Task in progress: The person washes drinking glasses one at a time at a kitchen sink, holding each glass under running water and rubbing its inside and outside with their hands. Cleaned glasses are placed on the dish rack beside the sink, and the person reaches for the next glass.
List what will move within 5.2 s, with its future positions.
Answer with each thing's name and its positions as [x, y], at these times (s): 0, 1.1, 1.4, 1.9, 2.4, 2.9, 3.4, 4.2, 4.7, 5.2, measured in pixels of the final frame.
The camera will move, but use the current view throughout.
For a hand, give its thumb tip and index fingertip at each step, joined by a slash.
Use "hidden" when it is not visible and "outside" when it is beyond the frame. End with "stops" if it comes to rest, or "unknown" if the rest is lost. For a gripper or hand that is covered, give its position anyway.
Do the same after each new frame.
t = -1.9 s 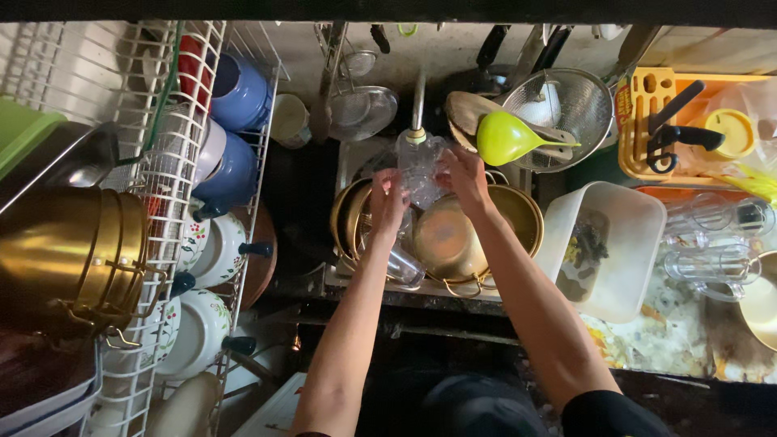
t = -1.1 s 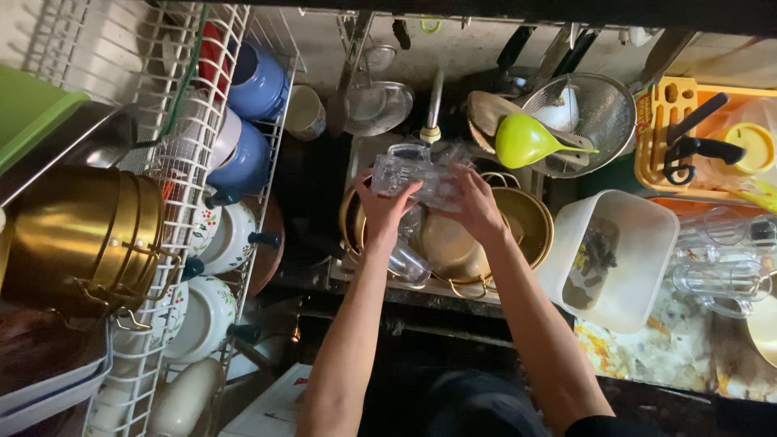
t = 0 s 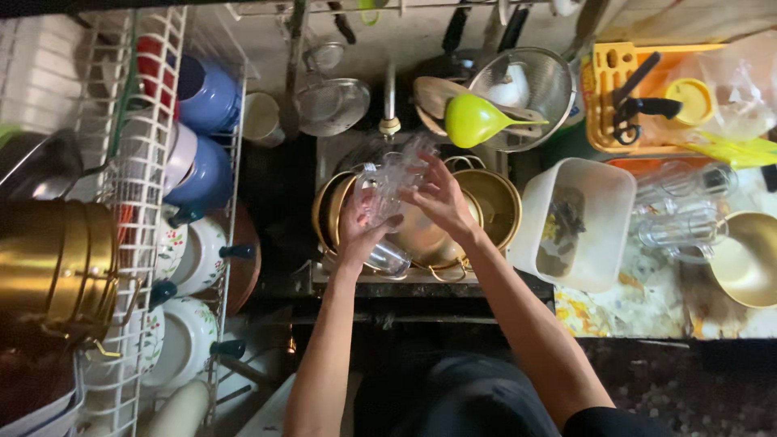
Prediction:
clear glass mug with handle: [386, 189] [389, 154] [389, 154] [391, 153] [394, 155] [396, 180] [384, 189] [385, 190] [406, 212] [472, 227]
left hand: [405, 216]/[382, 184] [385, 167]/[378, 154] [378, 169]/[375, 161] [380, 163]/[383, 161] [370, 156]/[374, 156] [376, 169]/[376, 165] [387, 192]/[368, 169] [398, 201]/[370, 181] [405, 221]/[388, 203] [452, 221]/[446, 212]
right hand: [403, 188]/[414, 148] [375, 163]/[401, 105] [374, 163]/[397, 108] [369, 154]/[394, 105] [377, 147]/[397, 110] [392, 167]/[410, 138] [436, 145]/[400, 141] [419, 167]/[421, 155] [449, 190]/[442, 176] [531, 222]/[524, 215]

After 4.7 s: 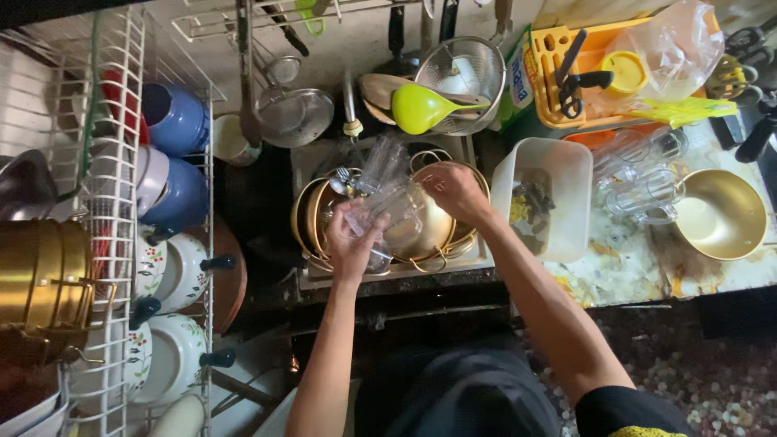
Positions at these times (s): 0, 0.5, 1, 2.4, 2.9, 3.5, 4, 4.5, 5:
clear glass mug with handle: [384, 211] [449, 218] [444, 226] [375, 253] [375, 250] [354, 225] [381, 237] [369, 230] [364, 219]
left hand: [382, 220]/[366, 206] [427, 214]/[423, 207] [425, 223]/[422, 220] [339, 243]/[342, 226] [350, 234]/[346, 218] [313, 227]/[330, 225] [347, 214]/[344, 220] [332, 209]/[341, 203] [324, 207]/[351, 214]
right hand: [423, 185]/[414, 174] [507, 208]/[500, 202] [500, 226]/[502, 220] [401, 310]/[352, 260] [401, 301]/[365, 261] [373, 245]/[363, 235] [397, 273]/[360, 251] [385, 252]/[355, 231] [402, 211]/[400, 216]

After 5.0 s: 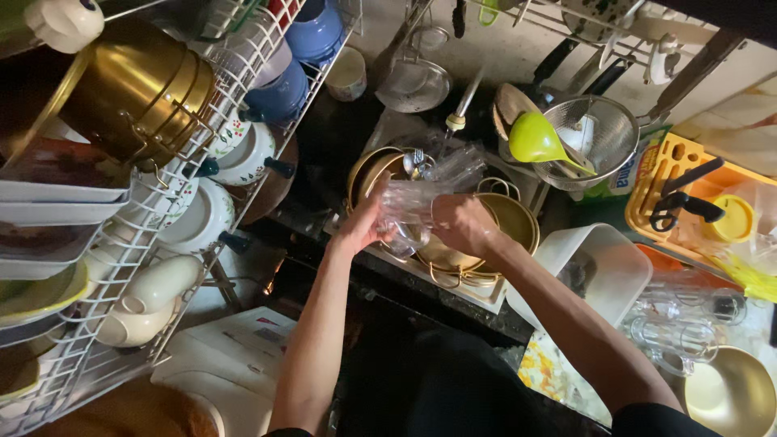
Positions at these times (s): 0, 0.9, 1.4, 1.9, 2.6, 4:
clear glass mug with handle: [409, 204] [397, 199] [401, 211] [414, 211] [393, 209] [394, 194]
yellow-green dish sponge: hidden [415, 210] hidden hidden hidden [394, 189]
left hand: [384, 173]/[400, 192] [394, 206]/[385, 165] [383, 195]/[391, 190] [399, 217]/[395, 178] [382, 201]/[379, 179] [364, 191]/[374, 151]
right hand: [445, 218]/[440, 220] [412, 219]/[403, 209] [405, 245]/[383, 217] [402, 282]/[382, 218] [414, 242]/[389, 220] [438, 202]/[408, 183]

